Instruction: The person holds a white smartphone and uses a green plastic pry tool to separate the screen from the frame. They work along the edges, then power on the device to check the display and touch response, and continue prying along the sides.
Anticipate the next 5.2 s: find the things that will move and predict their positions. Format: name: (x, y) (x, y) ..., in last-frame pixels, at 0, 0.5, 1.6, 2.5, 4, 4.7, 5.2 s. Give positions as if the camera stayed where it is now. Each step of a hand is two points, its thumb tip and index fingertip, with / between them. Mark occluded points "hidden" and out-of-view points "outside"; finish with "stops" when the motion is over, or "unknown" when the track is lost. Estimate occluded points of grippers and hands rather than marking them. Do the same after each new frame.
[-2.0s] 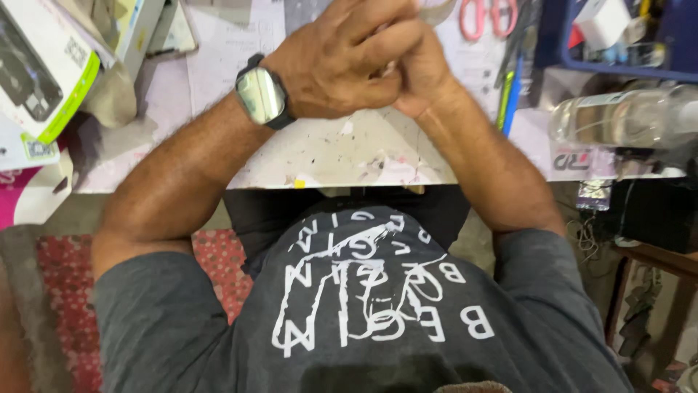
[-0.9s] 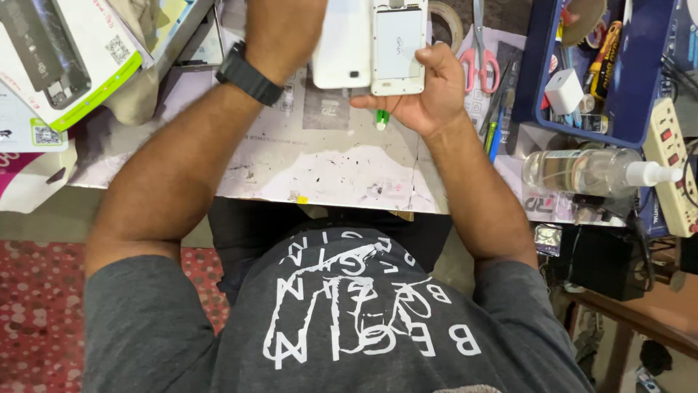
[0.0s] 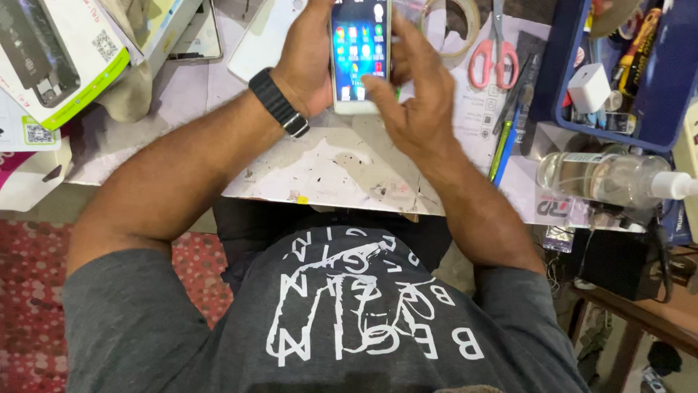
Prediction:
white smartphone: (361, 52) (353, 71) (357, 87) (360, 88) (363, 90) stops
left hand: outside/(388, 14) outside/(381, 27) (367, 19)/(381, 43) (371, 21)/(383, 44) (378, 23)/(389, 36) (383, 22)/(397, 47) (381, 20)/(394, 45)
right hand: (361, 77)/(400, 17) (408, 49)/(401, 42) (394, 63)/(392, 65) (397, 65)/(395, 66) (399, 66)/(400, 67) (403, 59)/(407, 64) (402, 51)/(403, 60)

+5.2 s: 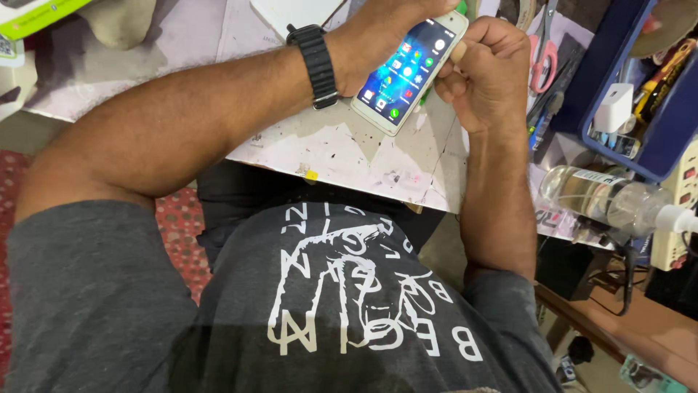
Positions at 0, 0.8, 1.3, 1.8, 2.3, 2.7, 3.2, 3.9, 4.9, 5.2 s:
white smartphone: (409, 72) (414, 66) (420, 61) (412, 45) (411, 45) (402, 52) (397, 66) (402, 71) (415, 64) (411, 60)
left hand: (449, 2)/(450, 33) outside/(458, 35) outside/(452, 37) outside/(446, 22) outside/(443, 15) outside/(428, 18) outside/(425, 15) (421, 3)/(428, 17) outside/(456, 29) outside/(458, 26)
right hand: (457, 42)/(456, 52) (462, 34)/(464, 46) (468, 25)/(468, 36) (444, 58)/(457, 12) (429, 55)/(447, 8) (454, 42)/(449, 32) (436, 60)/(434, 50) (436, 66)/(439, 62) (452, 48)/(453, 54) (448, 44)/(452, 50)

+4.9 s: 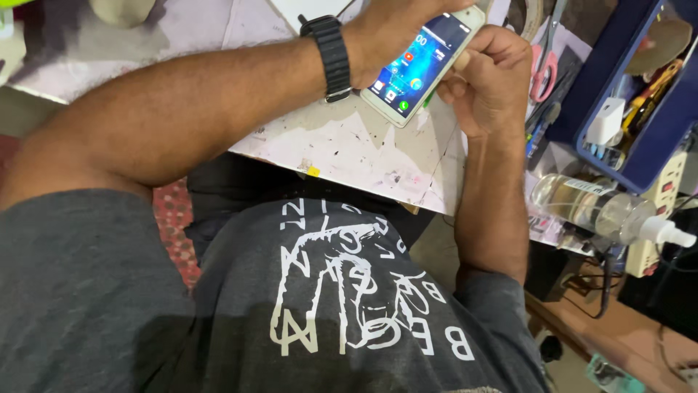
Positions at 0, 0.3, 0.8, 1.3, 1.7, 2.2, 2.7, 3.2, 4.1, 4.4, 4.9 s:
white smartphone: (422, 64) (419, 60) (421, 59) (419, 63) (416, 64) (419, 62) (419, 60) (421, 64) (410, 72) stops
left hand: outside/(464, 33) outside/(466, 30) outside/(460, 42) outside/(441, 35) outside/(439, 33) outside/(451, 37) outside/(457, 31) outside/(456, 34) (450, 10)/(447, 29) (445, 11)/(442, 31) (441, 15)/(440, 30)

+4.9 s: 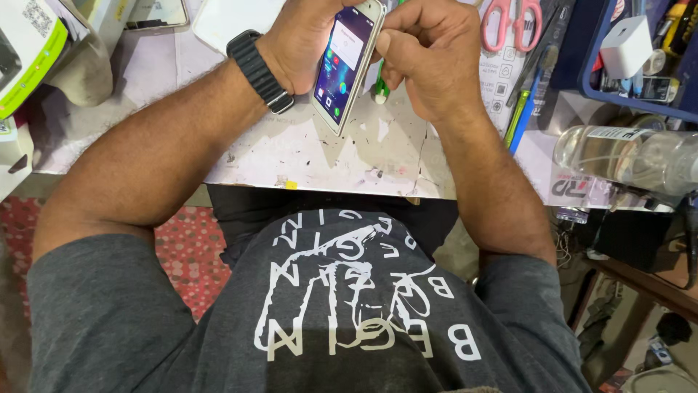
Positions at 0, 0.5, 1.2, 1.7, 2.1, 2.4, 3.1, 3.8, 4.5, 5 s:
white smartphone: (348, 66) (355, 63) (359, 57) (363, 54) (364, 54) (363, 55) (371, 36) (355, 53) (351, 64) (353, 66)
left hand: outside/(372, 8) outside/(377, 12) outside/(398, 29) outside/(400, 22) outside/(397, 16) outside/(398, 13) outside outside/(375, 5) outside/(368, 10) outside/(377, 17)
right hand: (384, 36)/(383, 39) (397, 36)/(396, 37) (399, 17)/(404, 28) (399, 14)/(406, 26) (397, 13)/(404, 25) (400, 14)/(405, 26) (340, 47)/outside (396, 36)/(373, 15) (384, 44)/(381, 32) (382, 48)/(378, 40)

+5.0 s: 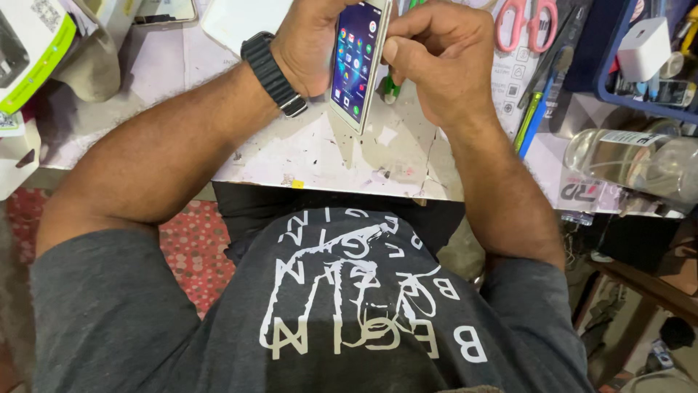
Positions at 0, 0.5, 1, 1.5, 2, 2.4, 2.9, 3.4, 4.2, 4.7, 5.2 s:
white smartphone: (360, 61) (361, 62) (363, 62) (363, 60) (363, 58) (365, 57) (364, 57) (352, 60) (355, 50) (358, 17) (408, 92)
left hand: outside/(386, 11) outside/(392, 3) outside/(385, 5) outside/(393, 9) outside/(394, 14) outside/(397, 16) outside/(400, 16) outside/(384, 6) outside/(391, 12) outside unknown
right hand: (390, 44)/(386, 35) (392, 46)/(392, 40) (396, 45)/(395, 40) (398, 42)/(396, 36) (395, 35)/(397, 39) (396, 31)/(397, 36) (409, 30)/(398, 30) (417, 19)/(405, 24) outside (338, 82)/outside (398, 141)/(452, 62)

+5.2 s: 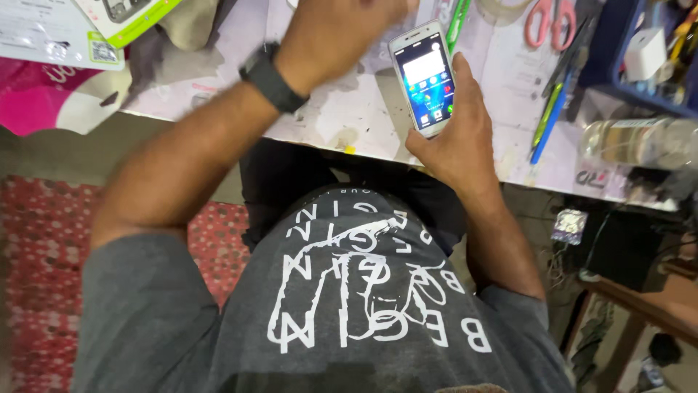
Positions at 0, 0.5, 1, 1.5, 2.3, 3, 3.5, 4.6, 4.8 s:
white smartphone: (425, 80) (430, 78) (429, 71) (420, 67) (367, 76) (353, 90) (363, 104) stops
right hand: (413, 126)/(466, 52) (418, 125)/(464, 59) (418, 115)/(469, 67) (396, 120)/(451, 67) (374, 126)/(396, 86) (352, 149)/(364, 132) (348, 158)/(363, 147) (347, 164)/(364, 155) (347, 164)/(363, 156)

